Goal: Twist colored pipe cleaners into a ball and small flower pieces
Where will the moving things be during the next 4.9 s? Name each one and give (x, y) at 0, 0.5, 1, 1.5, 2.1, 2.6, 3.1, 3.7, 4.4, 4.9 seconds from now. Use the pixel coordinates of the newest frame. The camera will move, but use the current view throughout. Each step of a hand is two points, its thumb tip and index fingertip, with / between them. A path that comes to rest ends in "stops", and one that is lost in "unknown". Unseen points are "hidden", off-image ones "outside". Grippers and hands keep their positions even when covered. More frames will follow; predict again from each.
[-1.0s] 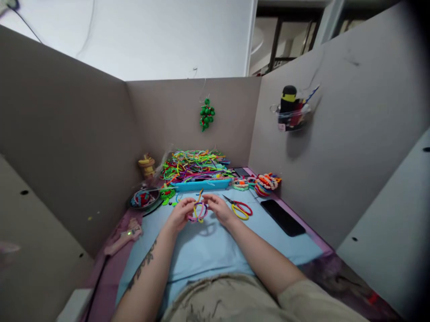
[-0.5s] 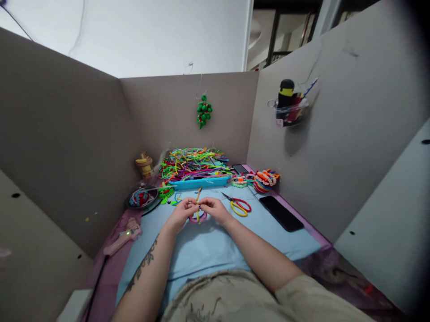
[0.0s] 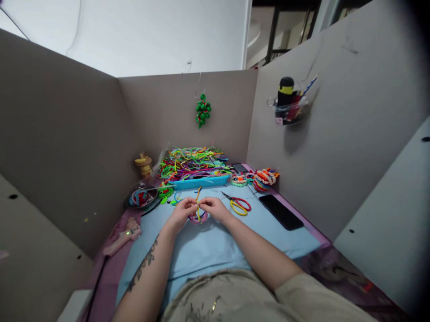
purple, pink and yellow pipe cleaner ball: (199, 213) (198, 218) (204, 198) (199, 200) (200, 199) (201, 197) (197, 200) (199, 205) (198, 208) (198, 210)
left hand: (198, 206)/(196, 204) (198, 204)/(198, 204) (194, 201)/(196, 199) (194, 202)/(195, 202) (194, 202)/(194, 200) (190, 198)/(193, 197) (197, 205)/(199, 201) (197, 204)/(198, 206) (199, 207)/(199, 206) (201, 210)/(200, 213)
right hand: (200, 206)/(198, 206) (199, 208)/(202, 211) (210, 194)/(211, 195) (207, 198)/(207, 201) (209, 199)/(208, 200) (210, 197)/(208, 199) (203, 205)/(200, 206) (201, 206)/(199, 205) (202, 207)/(200, 208) (201, 207)/(201, 208)

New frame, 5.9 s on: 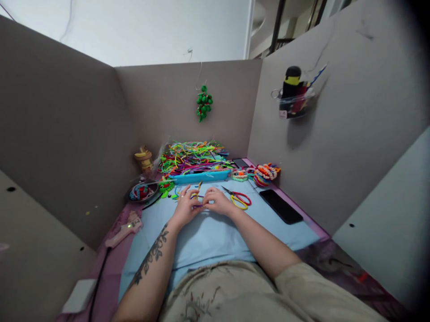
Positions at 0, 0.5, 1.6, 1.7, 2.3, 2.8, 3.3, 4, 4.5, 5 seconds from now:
purple, pink and yellow pipe cleaner ball: (200, 199) (198, 199) (200, 204) (199, 202) (199, 205) (197, 206) (196, 206) (193, 193) (198, 195) (201, 202)
left hand: (203, 208)/(202, 207) (201, 204)/(203, 203) (197, 198)/(197, 201) (196, 196)/(196, 200) (199, 197)/(199, 201) (199, 198)/(198, 204) (198, 199)/(196, 205) (185, 193)/(185, 193) (184, 189)/(189, 189) (199, 199)/(201, 199)
right hand: (204, 205)/(203, 206) (202, 204)/(203, 203) (205, 193)/(203, 193) (204, 194)/(204, 197) (202, 203)/(201, 204) (199, 204)/(199, 204) (197, 204)/(197, 204) (203, 195)/(200, 194) (208, 193)/(208, 194) (204, 197)/(202, 199)

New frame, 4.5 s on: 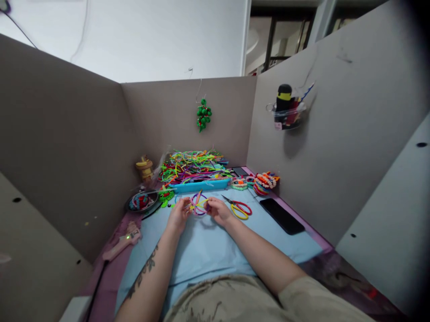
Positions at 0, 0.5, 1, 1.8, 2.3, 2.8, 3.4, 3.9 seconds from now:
purple, pink and yellow pipe cleaner ball: (198, 205) (201, 212) stops
left hand: (184, 198)/(189, 199) (199, 208)/(201, 209) (203, 211)/(199, 207) (202, 214)/(201, 211) stops
right hand: (208, 203)/(208, 203) (204, 207)/(202, 208) (203, 209)/(201, 208) (203, 209)/(202, 213) stops

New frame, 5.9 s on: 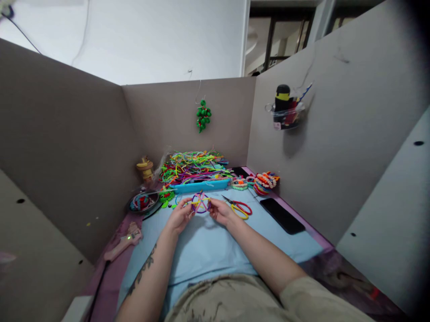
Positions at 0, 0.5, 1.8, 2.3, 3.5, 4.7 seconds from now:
purple, pink and yellow pipe cleaner ball: (200, 203) (199, 204) (195, 208) (197, 204) (199, 209) (200, 219)
left hand: (193, 205)/(191, 200) (193, 204)/(191, 202) (192, 203)/(191, 202) (190, 203)/(190, 200) (191, 208)/(187, 202) (197, 208)/(198, 212)
right hand: (209, 200)/(209, 201) (207, 202)/(208, 203) (201, 215)/(200, 213) (205, 207)/(207, 199) (209, 208)/(206, 206) (204, 212)/(205, 213)

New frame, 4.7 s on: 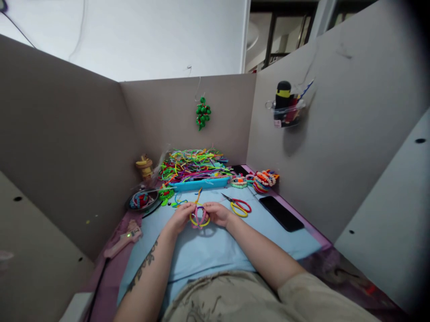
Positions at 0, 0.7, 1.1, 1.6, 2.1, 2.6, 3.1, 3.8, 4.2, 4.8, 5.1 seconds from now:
purple, pink and yellow pipe cleaner ball: (200, 216) (202, 217) (201, 218) (202, 217) (194, 203) (198, 201) (199, 201) (199, 201) (201, 203) (195, 199) (199, 199)
left hand: (196, 206)/(198, 210) (199, 208)/(201, 212) (200, 207)/(203, 212) (200, 208)/(203, 211) (186, 201)/(187, 202) (189, 201)/(192, 201) (193, 204)/(193, 202) (192, 203)/(193, 201) (195, 205)/(196, 203) (190, 202)/(190, 201) (195, 204)/(196, 200)
right hand: (204, 210)/(204, 211) (204, 208)/(206, 209) (203, 207)/(204, 210) (203, 207)/(203, 209) (202, 207)/(200, 205) (207, 202)/(208, 201) (209, 200)/(208, 199) (212, 195)/(210, 199) (209, 201)/(209, 199) (203, 206)/(204, 203) (206, 202)/(207, 201)

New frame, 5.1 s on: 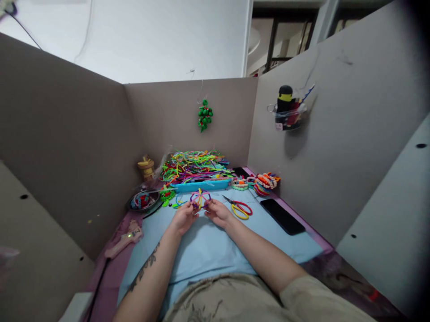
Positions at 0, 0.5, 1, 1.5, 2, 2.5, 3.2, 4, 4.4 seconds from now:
purple, pink and yellow pipe cleaner ball: (200, 200) (200, 199) (199, 199) (208, 199) (200, 208) (202, 211) (203, 216) (203, 212) (202, 212)
left hand: (197, 206)/(197, 201) (200, 206)/(201, 203) (197, 204)/(200, 201) (193, 201)/(192, 195) (199, 207)/(202, 204) (200, 208)/(201, 210) stops
right hand: (207, 203)/(208, 202) (207, 203)/(207, 201) (206, 207)/(206, 203) (214, 198)/(213, 198) (204, 209)/(200, 207) (205, 208)/(201, 208) stops

